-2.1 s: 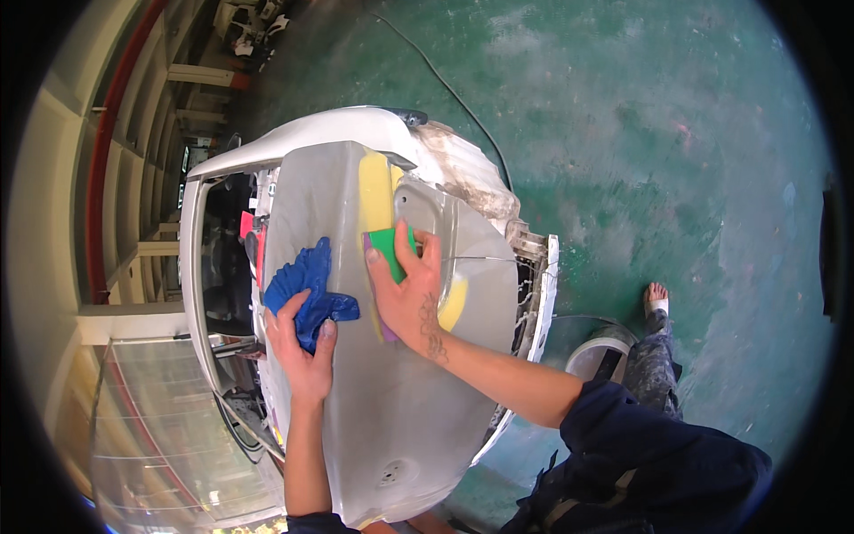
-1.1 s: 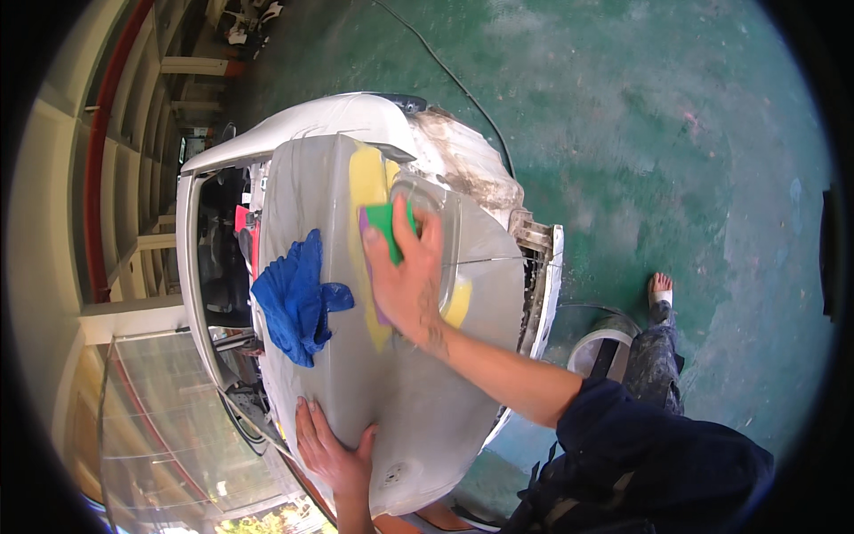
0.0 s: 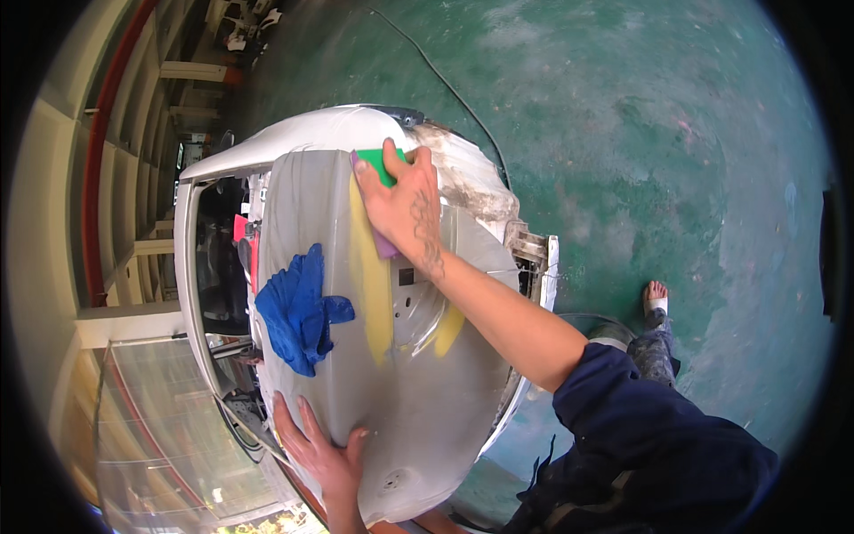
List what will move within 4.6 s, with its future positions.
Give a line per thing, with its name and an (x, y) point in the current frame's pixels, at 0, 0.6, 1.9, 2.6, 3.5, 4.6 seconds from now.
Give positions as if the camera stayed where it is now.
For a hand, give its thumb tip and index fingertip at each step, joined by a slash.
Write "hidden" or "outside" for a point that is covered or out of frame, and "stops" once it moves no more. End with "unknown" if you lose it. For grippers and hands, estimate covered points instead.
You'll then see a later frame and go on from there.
green sanding block with purple sandpaper: (380, 191) (381, 261) (380, 159) (388, 302) (401, 385) (397, 355)
blue cloth: (300, 311) (314, 236) (289, 316) (294, 358) stops
left hand: (365, 425)/(299, 395) (323, 236)/(307, 235) (315, 350)/(299, 345) (374, 460)/(316, 453) (369, 466)/(309, 461) (366, 469)/(306, 466)
right hand: (364, 185)/(390, 155) (356, 228)/(382, 192) (360, 149)/(387, 127) (366, 282)/(391, 244) (379, 393)/(412, 346) (372, 365)/(407, 322)

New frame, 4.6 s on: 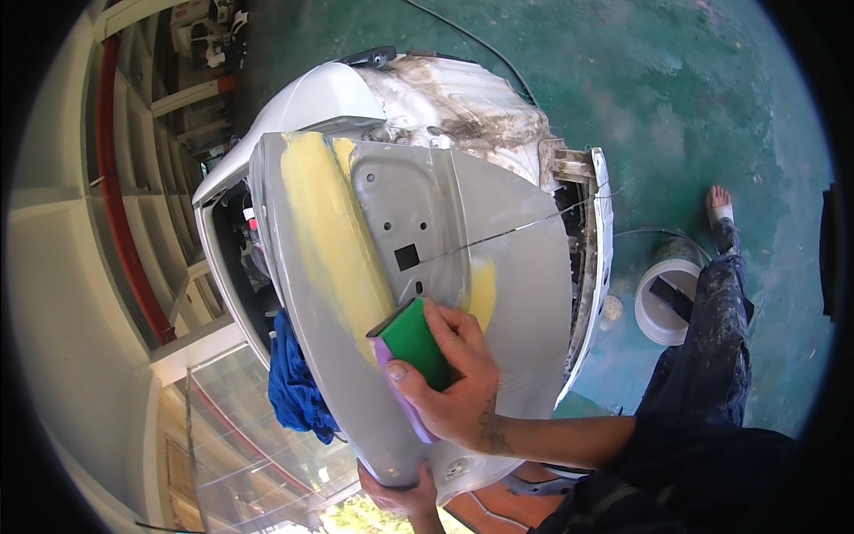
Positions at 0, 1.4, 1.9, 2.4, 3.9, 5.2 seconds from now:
green sanding block with purple sandpaper: (416, 358) (333, 211) (346, 245) (359, 264) (353, 243) (390, 168)
blue cloth: (296, 383) (296, 383) (296, 383) (296, 383) (296, 383) (286, 349)
gray car trunk lid with yellow filler patches: (400, 314) (388, 320) (389, 326) (388, 323) (371, 330) (390, 300)
left hand: (424, 461)/(360, 469) (411, 485)/(347, 502) (413, 490)/(350, 515) (418, 478)/(354, 489) (419, 484)/(350, 489) (302, 351)/(269, 320)
right hand: (387, 377)/(422, 312) (311, 241)/(351, 174) (306, 239)/(344, 177) (329, 270)/(361, 206) (338, 246)/(357, 209) (364, 153)/(401, 116)

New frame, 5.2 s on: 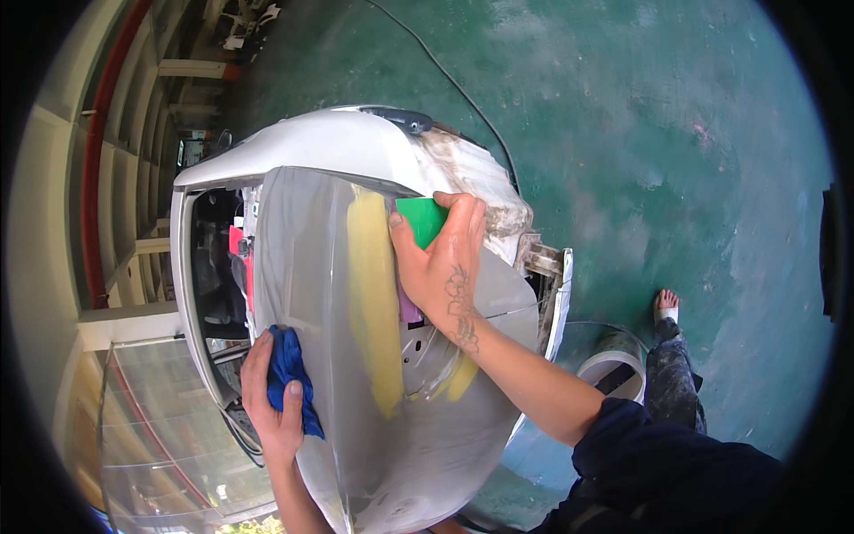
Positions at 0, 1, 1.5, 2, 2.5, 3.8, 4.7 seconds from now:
green sanding block with purple sandpaper: (419, 244) (418, 203) (417, 245) (442, 198) (427, 255) (395, 344) (389, 376)
blue cloth: (290, 380) (304, 396) (286, 436) stops
gray car trunk lid with yellow filler patches: (387, 354) (383, 371) (383, 371) (383, 371) (383, 371) (383, 371) (387, 391)
left hand: (295, 384)/(265, 347) (306, 380)/(295, 371) (391, 503)/(325, 507) (391, 490)/(334, 495) (390, 493)/(333, 500) (383, 492)/(326, 500) (383, 487)/(320, 494)
right hand: (400, 224)/(441, 203) (403, 190)/(441, 173) (397, 206)/(436, 186) (422, 168)/(464, 159) (403, 207)/(441, 190) (370, 323)/(397, 290) (361, 350)/(388, 321)

